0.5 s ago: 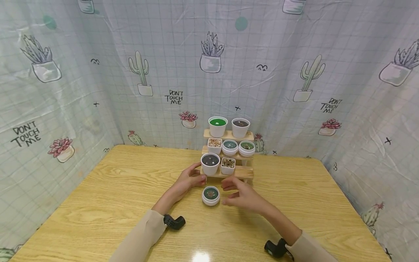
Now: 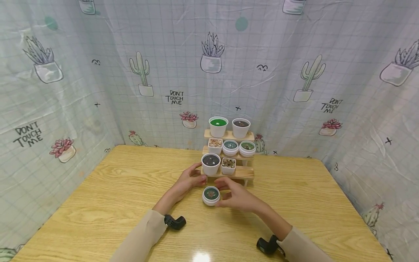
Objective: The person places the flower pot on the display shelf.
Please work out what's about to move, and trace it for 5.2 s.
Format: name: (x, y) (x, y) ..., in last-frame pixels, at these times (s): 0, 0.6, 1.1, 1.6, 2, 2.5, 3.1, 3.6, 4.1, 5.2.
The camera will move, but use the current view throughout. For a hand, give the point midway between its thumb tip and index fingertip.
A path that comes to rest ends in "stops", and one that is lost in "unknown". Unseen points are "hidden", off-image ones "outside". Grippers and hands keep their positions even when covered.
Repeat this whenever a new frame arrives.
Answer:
small round white flower pot with dark green filling: (211, 196) (211, 196) (211, 195) (211, 196) (211, 196) (212, 195) (215, 195) (221, 192) (227, 187) (246, 173)
right hand: (214, 193) (207, 194) (207, 196) (206, 198) (207, 198) (208, 198) (211, 196) (217, 193) (222, 188) (242, 174)

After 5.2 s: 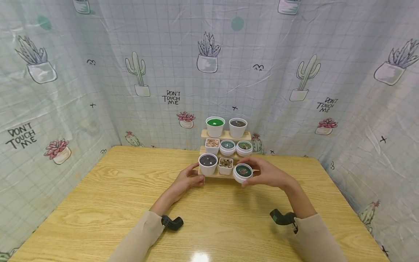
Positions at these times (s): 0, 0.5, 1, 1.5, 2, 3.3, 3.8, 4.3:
right hand: (239, 174) (245, 170) (246, 167) stops

